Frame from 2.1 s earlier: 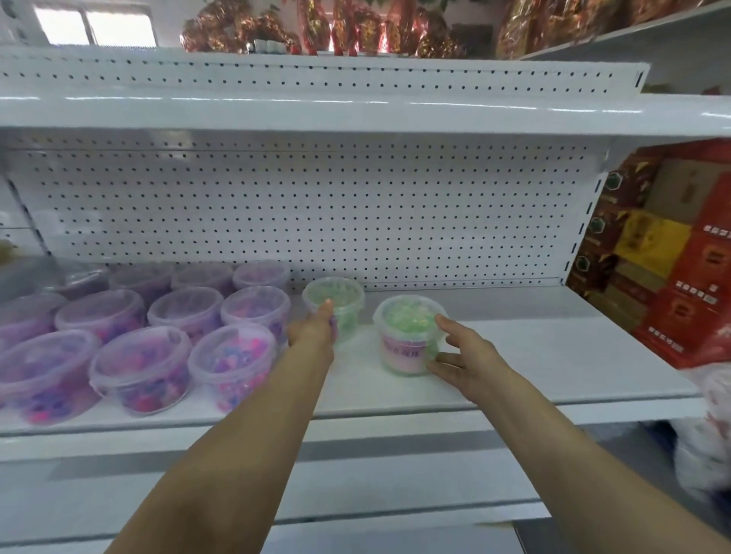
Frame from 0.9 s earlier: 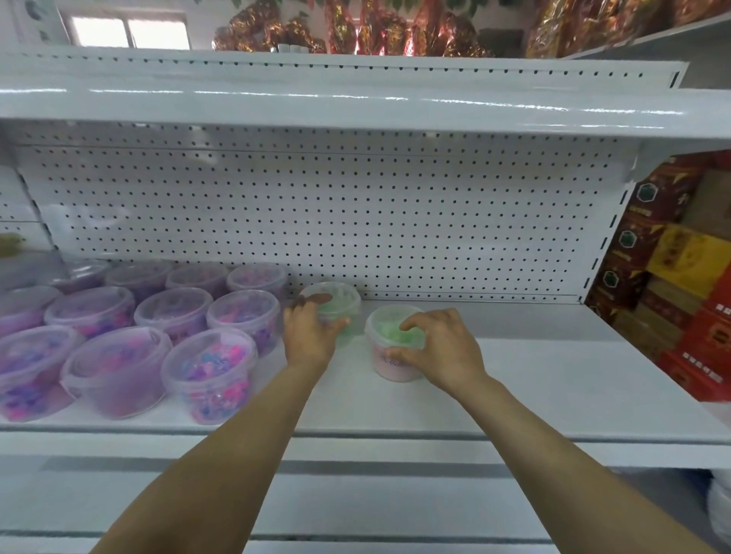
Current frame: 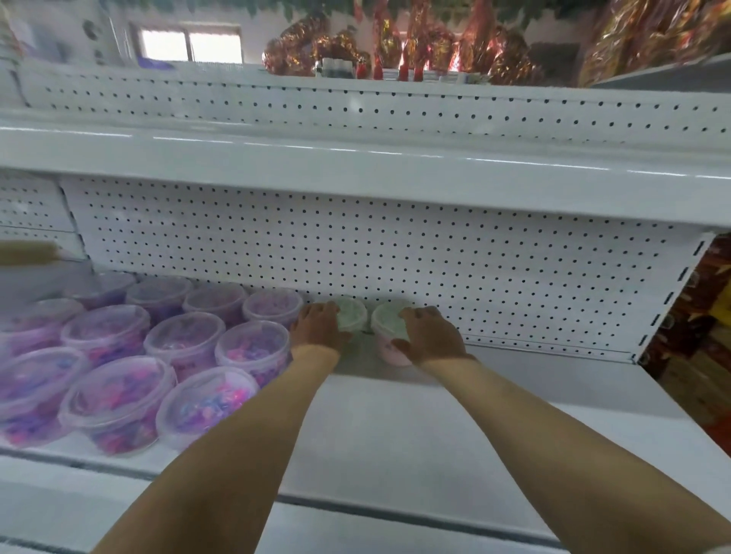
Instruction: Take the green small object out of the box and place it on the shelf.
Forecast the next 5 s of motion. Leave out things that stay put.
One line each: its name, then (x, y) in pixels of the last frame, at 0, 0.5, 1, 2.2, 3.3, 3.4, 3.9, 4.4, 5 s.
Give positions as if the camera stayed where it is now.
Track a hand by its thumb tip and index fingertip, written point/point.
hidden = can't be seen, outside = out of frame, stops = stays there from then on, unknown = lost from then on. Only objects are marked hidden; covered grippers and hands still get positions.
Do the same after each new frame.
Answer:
left hand: (348, 332)/(334, 306) (340, 410)/(322, 352) outside outside outside outside outside outside outside
right hand: (393, 339)/(405, 314) (403, 417)/(428, 360) outside outside outside outside outside outside outside

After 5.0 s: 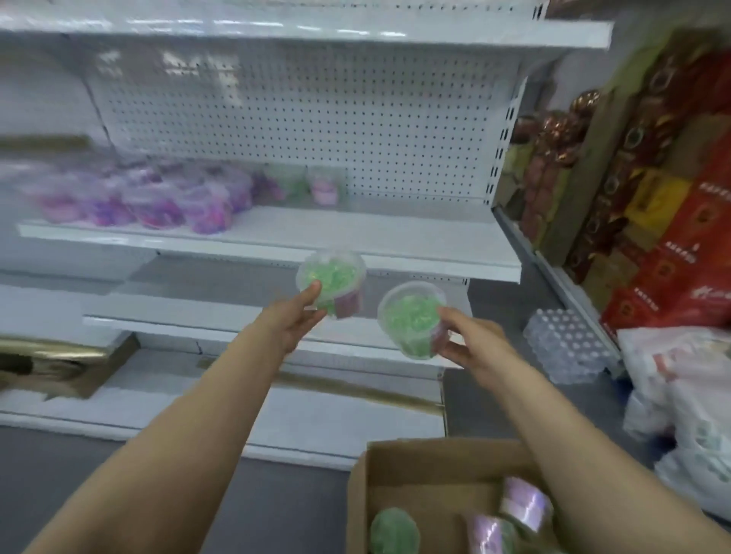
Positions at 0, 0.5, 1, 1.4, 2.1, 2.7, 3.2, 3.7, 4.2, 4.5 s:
clear tub of green pods with pink label: (332, 283) (273, 205) (264, 208) (264, 209) (263, 206) (274, 195) (275, 192) (269, 194) stops
clear tub of green pods with pink label: (413, 320) (340, 233) (312, 209) (311, 214) (311, 216) (308, 198) (307, 194) (312, 197) stops
left hand: (321, 285)/(318, 296) (265, 196)/(262, 210) (253, 192)/(247, 208) (250, 191)/(245, 214) (267, 210)/(261, 197) (274, 194)/(268, 183) (276, 188)/(268, 172) (259, 209)/(254, 197) (333, 280)/(328, 259) (437, 330)/(424, 308)
right hand: (435, 315)/(436, 328) (357, 219)/(360, 233) (324, 198)/(325, 210) (316, 202)/(327, 217) (295, 217)/(313, 204) (296, 195)/(315, 187) (296, 189)/(315, 177) (295, 209)/(329, 197) (375, 293)/(418, 280) (476, 341)/(511, 333)

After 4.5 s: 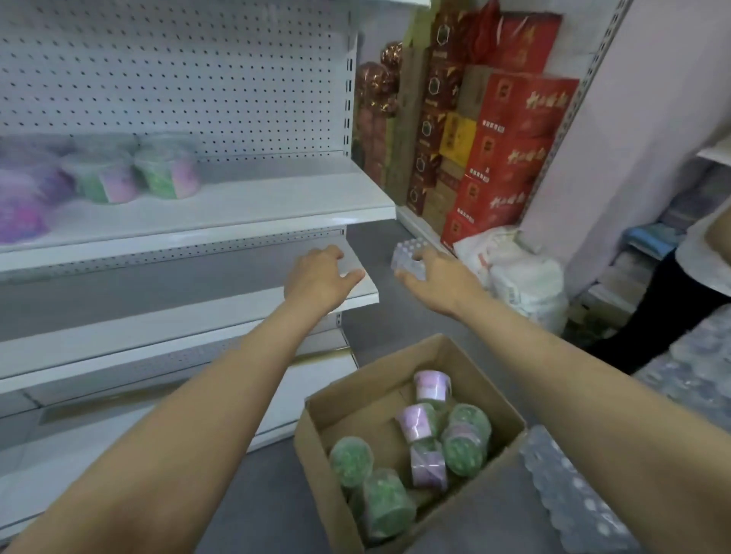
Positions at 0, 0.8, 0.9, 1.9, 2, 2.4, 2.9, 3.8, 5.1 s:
clear tub of green pods with pink label: (387, 506) (387, 506) (386, 499) (385, 499) (385, 499) (385, 500) (388, 499) (377, 444) (84, 195)
clear tub of green pods with pink label: (464, 450) (461, 427) (460, 425) (396, 452) (395, 456) (397, 454) (399, 443) (417, 384) (174, 193)
left hand: (362, 269)/(341, 255) (398, 443)/(383, 441) (403, 469)/(393, 460) (394, 469)/(392, 468) (393, 471)/(392, 469) (395, 473)/(392, 468) (405, 496)/(375, 460) (374, 434)/(366, 445) (72, 192)/(72, 200)
right hand: (396, 267)/(415, 254) (427, 421)/(433, 426) (426, 430)/(434, 433) (402, 452)/(408, 455) (405, 456)/(412, 459) (403, 454)/(412, 451) (403, 442)/(413, 454) (430, 378)/(434, 384) (204, 190)/(211, 199)

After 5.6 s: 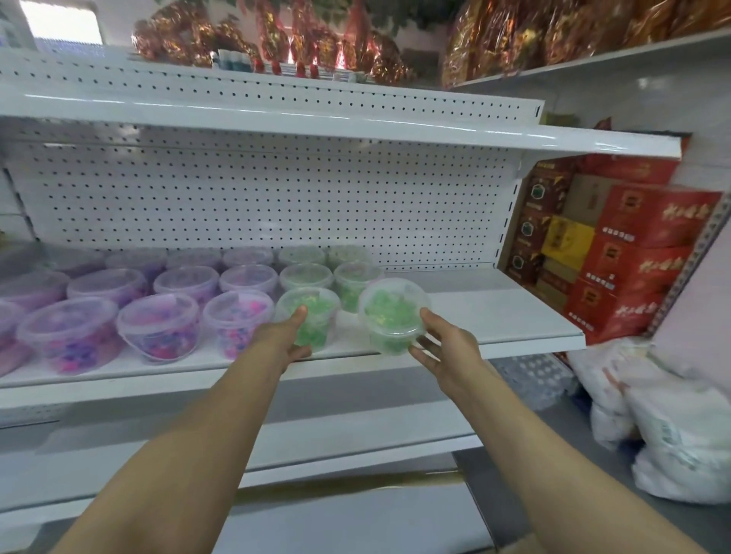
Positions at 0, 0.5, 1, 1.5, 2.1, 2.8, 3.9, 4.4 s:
clear tub of green pods with pink label: (393, 315) (379, 318) (371, 318) stops
left hand: (306, 303)/(293, 325) (334, 315)/(311, 304) (337, 317)/(320, 304) (340, 314)/(320, 294) (416, 357)/(381, 336) (687, 503)/(621, 458) outside outside
right hand: (421, 312)/(417, 319) (401, 306)/(403, 323) (371, 318)/(391, 287) (371, 313)/(386, 284) (466, 358)/(477, 321) outside outside outside

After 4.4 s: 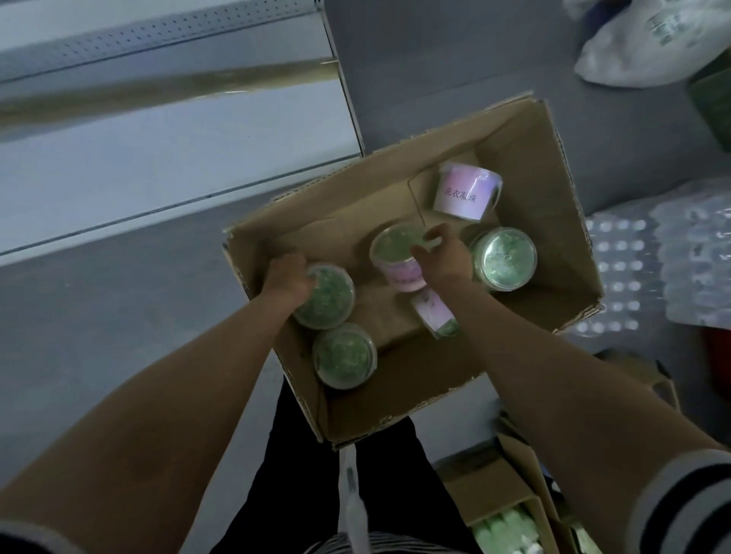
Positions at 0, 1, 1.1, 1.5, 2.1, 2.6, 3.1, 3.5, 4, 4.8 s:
clear tub of green pods with pink label: (323, 296) (307, 199) (276, 166) hidden hidden hidden hidden hidden hidden hidden
clear tub of green pods with pink label: (401, 256) (472, 199) (500, 162) hidden hidden hidden hidden hidden hidden hidden
left hand: (319, 275)/(306, 273) (285, 234)/(282, 265) (237, 221)/(241, 244) unknown
right hand: (412, 248)/(424, 240) (505, 193)/(504, 183) (564, 150)/(547, 142) unknown

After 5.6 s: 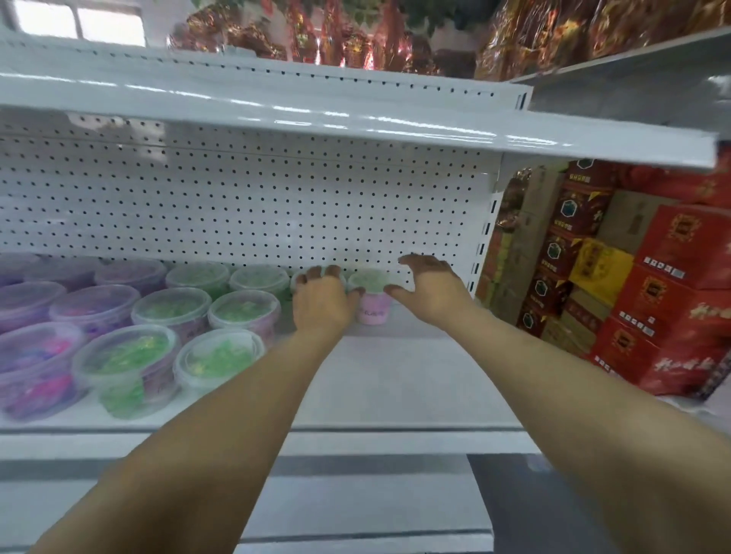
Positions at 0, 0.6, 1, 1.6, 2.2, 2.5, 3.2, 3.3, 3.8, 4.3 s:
clear tub of green pods with pink label: hidden hidden outside outside outside outside outside outside outside (321, 394)
clear tub of green pods with pink label: hidden hidden outside outside outside outside outside outside outside (459, 426)
left hand: (359, 287)/(336, 272) (528, 399)/(450, 366) outside outside outside outside outside outside outside (304, 375)/(283, 384)
right hand: (387, 285)/(402, 257) (593, 411)/(588, 355) outside outside outside outside outside outside outside (493, 407)/(488, 418)

